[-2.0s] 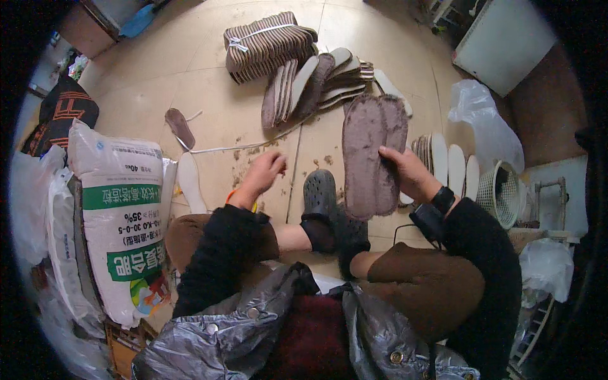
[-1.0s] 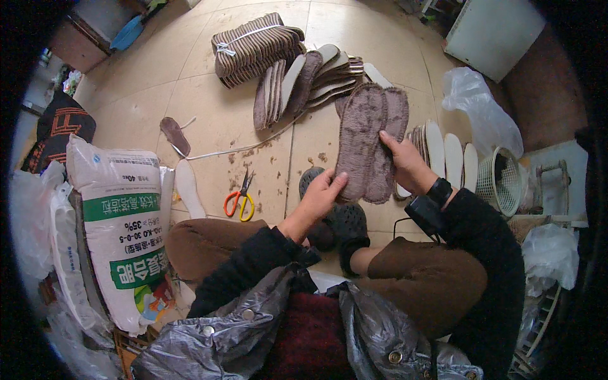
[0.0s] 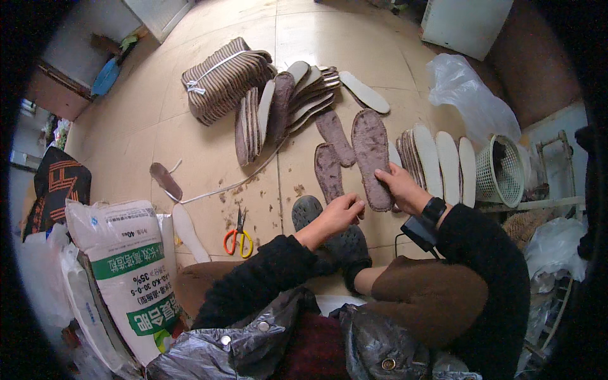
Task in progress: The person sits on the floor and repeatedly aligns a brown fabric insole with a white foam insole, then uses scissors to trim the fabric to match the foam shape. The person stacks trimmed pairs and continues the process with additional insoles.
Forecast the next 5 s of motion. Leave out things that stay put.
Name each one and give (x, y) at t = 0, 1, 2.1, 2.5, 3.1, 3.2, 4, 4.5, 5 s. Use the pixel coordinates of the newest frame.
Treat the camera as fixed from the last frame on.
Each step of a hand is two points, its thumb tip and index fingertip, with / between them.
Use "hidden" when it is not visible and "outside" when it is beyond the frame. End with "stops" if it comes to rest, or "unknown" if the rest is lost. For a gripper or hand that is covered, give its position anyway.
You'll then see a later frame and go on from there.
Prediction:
brown furry insole with white backing: (372, 159) (371, 183) (375, 179) (367, 176) (375, 178) (374, 178) (327, 155) (321, 151) (380, 132)
brown furry insole: hidden hidden (213, 111) (272, 158) (303, 164) (307, 165) (255, 199) (231, 243) (257, 194)
small stack of brown and white insoles: (248, 125) (248, 125) (225, 109) (305, 150) (317, 154) stops
left hand: (366, 199)/(362, 208) (330, 183)/(325, 178) (238, 142)/(226, 135) (314, 164)/(325, 165) (315, 173)/(307, 159) (304, 174)/(293, 158) (276, 195)/(281, 183) (258, 207)/(262, 191) (256, 194)/(252, 192)
right hand: (375, 171)/(370, 168) (369, 179)/(367, 179) (373, 177)/(370, 177) (365, 172)/(362, 172) (374, 174)/(371, 174) (372, 174)/(369, 172) (328, 153)/(327, 134) (327, 149)/(320, 128) (389, 126)/(382, 117)

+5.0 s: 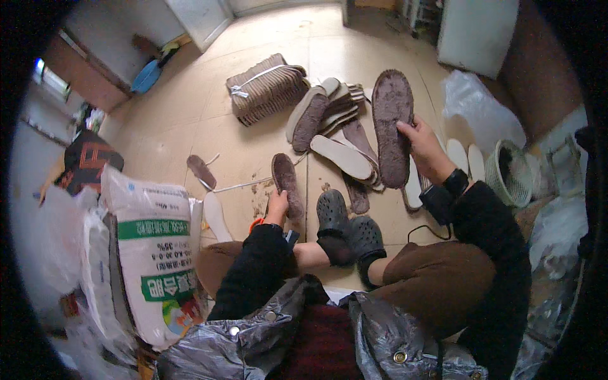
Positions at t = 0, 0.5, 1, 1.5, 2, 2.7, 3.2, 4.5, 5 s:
brown furry insole with white backing: (392, 128) (404, 137) (411, 137) (411, 138) (408, 139) (414, 138) (406, 127) (369, 141) (366, 155)
brown furry insole with white backing: hidden hidden hidden (370, 162) (370, 162) (369, 163) (347, 128) (314, 158) (309, 153)
small stack of brown and white insoles: (344, 158) (345, 160) (346, 162) (352, 159) (316, 161) (314, 168) stops
left hand: (285, 190)/(281, 190) (338, 174)/(349, 153) (341, 159)/(354, 147) (340, 176)/(346, 158) (309, 168)/(312, 173) (347, 177)/(352, 164) (342, 167)/(349, 159) (326, 183)/(330, 172) (325, 182)/(329, 172)
right hand: (399, 122)/(394, 116) (411, 130)/(406, 127) (419, 131)/(414, 129) (418, 131)/(413, 128) (414, 131)/(410, 129) (421, 131)/(417, 129) (415, 127)/(401, 129) (378, 137)/(378, 128) (375, 151)/(374, 146)

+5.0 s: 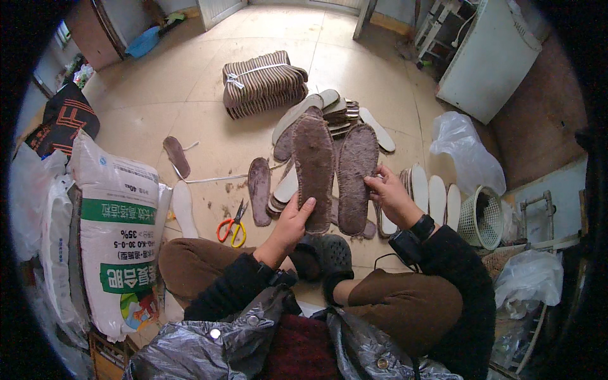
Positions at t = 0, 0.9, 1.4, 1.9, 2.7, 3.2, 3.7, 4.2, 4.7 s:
brown furry insole with white backing: (356, 179) (364, 184) (356, 201) (354, 201) (346, 202) (357, 186) (359, 188) (358, 189) (361, 185)
brown furry insole with white backing: (313, 173) (345, 193) (356, 201) (354, 201) (345, 199) (359, 184) (361, 187) (356, 187) (359, 183)
left hand: (311, 198)/(316, 189) (334, 218)/(342, 211) (336, 227)/(343, 213) (335, 228)/(343, 213) (331, 191)/(327, 191) (346, 219)/(341, 211) (288, 191)/(284, 189) (235, 220)/(229, 219) (341, 219)/(337, 210)
right hand: (367, 176)/(365, 171) (382, 158)/(371, 156) (386, 158)/(382, 155) (386, 157)/(380, 159) (354, 189)/(344, 186) (367, 173)/(360, 173) (369, 176)/(365, 174) (375, 167)/(367, 168) (374, 167)/(366, 168)

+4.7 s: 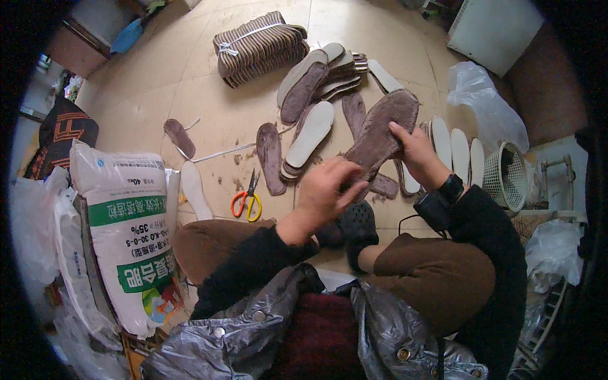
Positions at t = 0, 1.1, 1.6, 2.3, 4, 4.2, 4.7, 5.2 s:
brown furry insole with white backing: (380, 142) (377, 151) (372, 165) (376, 134) (342, 151) (322, 128) (334, 134) (304, 150)
brown furry insole with white backing: (380, 141) (376, 148) (371, 164) (376, 132) (343, 151) (347, 139) (343, 137) (356, 134)
scissors with red and yellow handles: (248, 199) (251, 199) (250, 195) (244, 174) (237, 169) (250, 188) (242, 196) (242, 196)
left hand: (362, 182)/(356, 172) (248, 211)/(241, 205) (251, 206)/(243, 206) (252, 180)/(244, 179) (246, 174)/(240, 171) (254, 194)/(250, 190) (272, 161)/(278, 160) (280, 149)/(288, 142)
right hand: (392, 122)/(384, 123) (382, 134)/(379, 131) (375, 148)/(370, 139) (377, 124)/(378, 109) (342, 143)/(331, 127) (355, 122)/(338, 114) (363, 105)/(342, 104) (373, 102)/(354, 102)

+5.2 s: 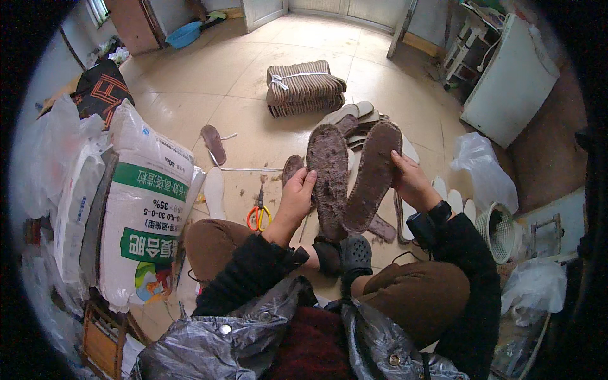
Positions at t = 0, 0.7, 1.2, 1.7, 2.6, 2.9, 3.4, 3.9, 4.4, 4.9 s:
brown furry insole with white backing: (329, 180) (329, 187) (357, 169) (372, 173) (415, 165) (423, 190) (420, 186) (413, 176) stops
brown furry insole with white backing: (372, 177) (370, 190) (371, 169) (373, 176) (402, 179) (409, 211) (405, 213) (408, 209) stops
left hand: (314, 172)/(320, 170) (313, 173)/(323, 173) (365, 185)/(361, 168) (354, 182)/(342, 155) (385, 219)/(384, 213) (367, 228)/(368, 228) (353, 226)/(354, 226) (349, 225)/(350, 225) (344, 222)/(345, 222) (320, 201)/(310, 175)
right hand: (391, 151)/(377, 150) (380, 161)/(370, 163) (369, 168)/(359, 168) (391, 149)/(376, 149) (401, 189)/(399, 188) (410, 221)/(414, 215) (404, 235)/(402, 241) (410, 236)/(405, 244) (414, 245)/(411, 249) (402, 227)/(399, 231)

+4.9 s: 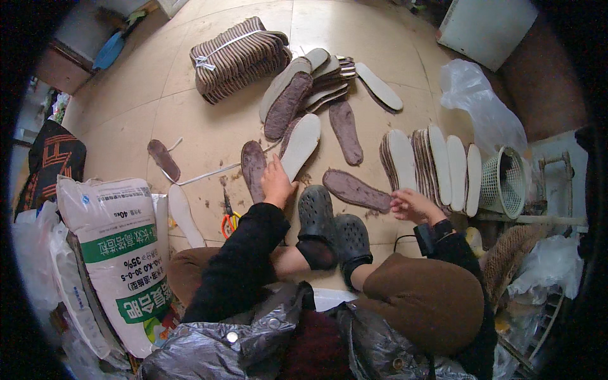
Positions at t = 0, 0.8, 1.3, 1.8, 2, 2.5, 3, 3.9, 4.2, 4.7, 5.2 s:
small stack of brown and white insoles: (297, 150) (267, 155) (314, 183) (324, 182) (315, 185) (312, 180) (311, 180) (315, 175) (321, 171) (334, 184) (339, 183)
left hand: (295, 182)/(274, 156) (281, 172)/(279, 164) (327, 212)/(323, 180) (334, 212)/(321, 172) (305, 195)/(312, 178) (297, 192)/(302, 179) (298, 196)/(306, 186) (301, 198)/(303, 182) (308, 203)/(312, 188) (330, 216)/(322, 174) (357, 226)/(342, 179)
right hand: (397, 193)/(395, 197) (358, 126)/(347, 125) (333, 189)/(324, 157) (340, 181)/(328, 157) (358, 162)/(334, 169) (356, 155)/(334, 157) (357, 149)/(336, 142) (352, 158)/(337, 156) (350, 162)/(340, 158) (365, 141)/(328, 159) (344, 176)/(329, 172)

